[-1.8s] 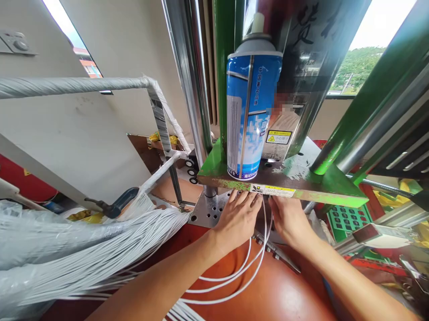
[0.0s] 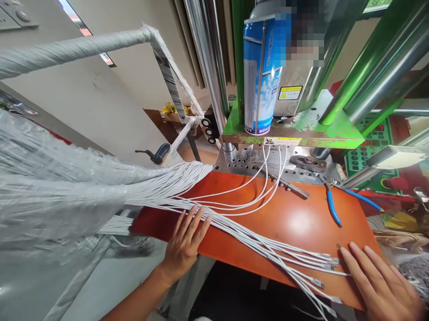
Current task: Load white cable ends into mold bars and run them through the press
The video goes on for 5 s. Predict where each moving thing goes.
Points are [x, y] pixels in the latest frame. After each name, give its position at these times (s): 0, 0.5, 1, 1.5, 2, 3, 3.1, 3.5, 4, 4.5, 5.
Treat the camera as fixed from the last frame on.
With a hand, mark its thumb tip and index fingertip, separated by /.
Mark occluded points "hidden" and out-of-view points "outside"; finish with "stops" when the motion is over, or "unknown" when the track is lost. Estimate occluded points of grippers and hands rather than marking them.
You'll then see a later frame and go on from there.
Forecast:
steel mold bar: [288, 185] [288, 185] [288, 185] [288, 185] [288, 185] [288, 185] [288, 185] [288, 185] [298, 188] [302, 201] [299, 203]
bunch of four white cables: hidden hidden [271, 253] [270, 257] [273, 245] [255, 235] [285, 246] [294, 239] [290, 208] [283, 211] [286, 212]
left hand: [189, 237]/[211, 218] [226, 261]/[228, 228] [266, 265]/[261, 249] [257, 253]/[256, 251] [266, 241]/[272, 237] [277, 236]/[265, 248] [305, 252]/[288, 263] [316, 241]/[306, 254] [313, 205]/[305, 215] [308, 210]/[294, 216] [305, 213]/[295, 223]

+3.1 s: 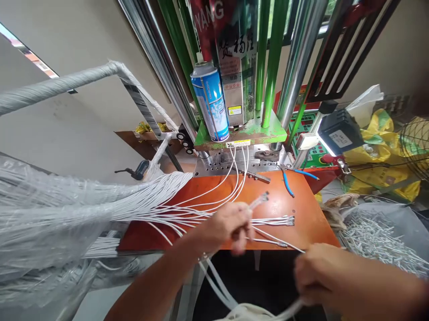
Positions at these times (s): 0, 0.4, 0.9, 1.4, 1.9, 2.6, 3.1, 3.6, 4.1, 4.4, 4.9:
steel mold bar: [253, 176] [253, 176] [260, 176] [265, 185] [263, 188] [264, 186] [267, 186] [263, 186] [262, 184] stops
bunch of four white cables: [245, 214] [253, 213] [250, 195] [249, 199] [252, 200] [252, 203] [251, 202] stops
left hand: [256, 212]/[251, 226] [267, 207]/[266, 220] [267, 184]/[265, 194] [266, 189]/[260, 198] [266, 193]/[261, 202] [267, 189]/[260, 198] [255, 179]/[251, 191] [254, 184]/[252, 191] [255, 183]/[253, 192] [258, 184]/[254, 193] [247, 180]/[246, 188]

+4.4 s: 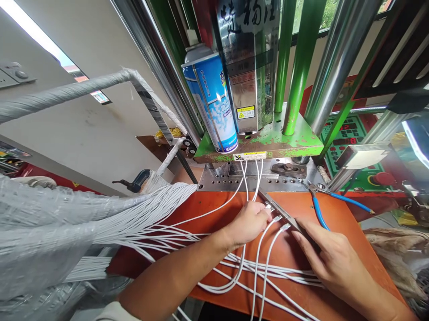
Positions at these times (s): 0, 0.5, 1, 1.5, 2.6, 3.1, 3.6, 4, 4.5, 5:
steel mold bar: hidden hidden hidden hidden hidden [266, 162] [268, 174] [270, 183] [273, 197] [273, 197]
bunch of four white cables: [251, 180] [251, 180] [251, 180] [251, 180] [249, 175] [253, 201] [265, 238] [274, 255] hidden hidden
bunch of four white cables: [263, 234] [264, 234] [262, 237] [262, 238] [266, 245] [266, 245] [266, 245] [266, 245] [266, 245] [266, 236]
left hand: [276, 210]/[270, 223] [261, 202]/[259, 212] [259, 201]/[259, 216] [259, 204]/[259, 216] [265, 167]/[258, 167] [262, 182]/[271, 194] [271, 226]/[276, 238] [277, 243]/[277, 254] unknown

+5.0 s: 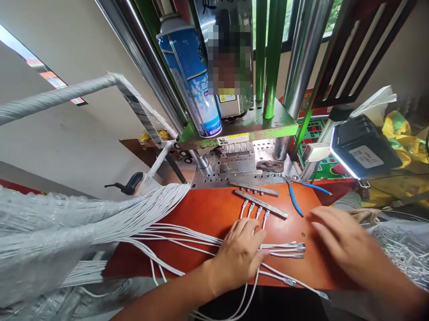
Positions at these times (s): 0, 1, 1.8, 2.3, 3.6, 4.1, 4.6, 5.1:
bunch of four white cables: [253, 223] [257, 228] [242, 174] [246, 176] [238, 179] stops
left hand: [266, 249]/[264, 239] [271, 261]/[264, 242] [243, 166]/[241, 172] [232, 161]/[238, 158] [218, 195]/[220, 173] [183, 261]/[188, 238] [169, 266]/[187, 239] [234, 294]/[229, 253]
right hand: [302, 224]/[297, 216] [279, 213]/[277, 217] unknown

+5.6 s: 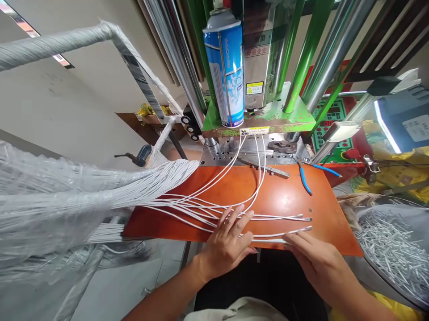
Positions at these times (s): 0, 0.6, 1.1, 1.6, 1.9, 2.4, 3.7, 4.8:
bunch of four white cables: [271, 237] [286, 243] [275, 219] [260, 210] [292, 219] [262, 183] [259, 189] [254, 188]
left hand: [252, 244]/[250, 237] [268, 247]/[264, 254] [271, 227]/[266, 239] [257, 209]/[251, 224] [299, 218]/[289, 221] [284, 178]/[274, 184] [271, 181]/[270, 188] [255, 172]/[254, 179]
right hand: [291, 246]/[283, 246] [305, 245]/[313, 256] [334, 227]/[327, 227] [318, 223]/[320, 237] [299, 218]/[304, 229] [283, 172]/[279, 169] [276, 183]/[277, 185] [279, 180]/[278, 179]

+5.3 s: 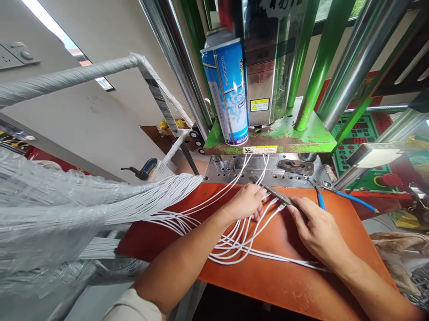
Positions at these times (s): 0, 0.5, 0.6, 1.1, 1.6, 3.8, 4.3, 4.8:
steel mold bar: [278, 195] [279, 196] [278, 197] [274, 197] [272, 197] [278, 206] stops
bunch of four white cables: [253, 171] [253, 171] [253, 171] [253, 171] [253, 171] [246, 162] [261, 202] [263, 205]
bunch of four white cables: [257, 218] [257, 218] [256, 218] [260, 216] [262, 214] [254, 237] stops
left hand: [265, 189]/[262, 200] [260, 194]/[258, 203] [260, 193]/[257, 203] [271, 203]/[265, 208] [277, 214]/[270, 215] [249, 173]/[242, 152] [264, 191]/[273, 207] [261, 201]/[268, 221]
right hand: [290, 209]/[288, 207] [291, 210]/[289, 206] [290, 212]/[287, 208] [285, 212]/[284, 210] [286, 213]/[284, 210] [271, 128]/[280, 142] [290, 177]/[290, 179] [306, 194]/[306, 201]

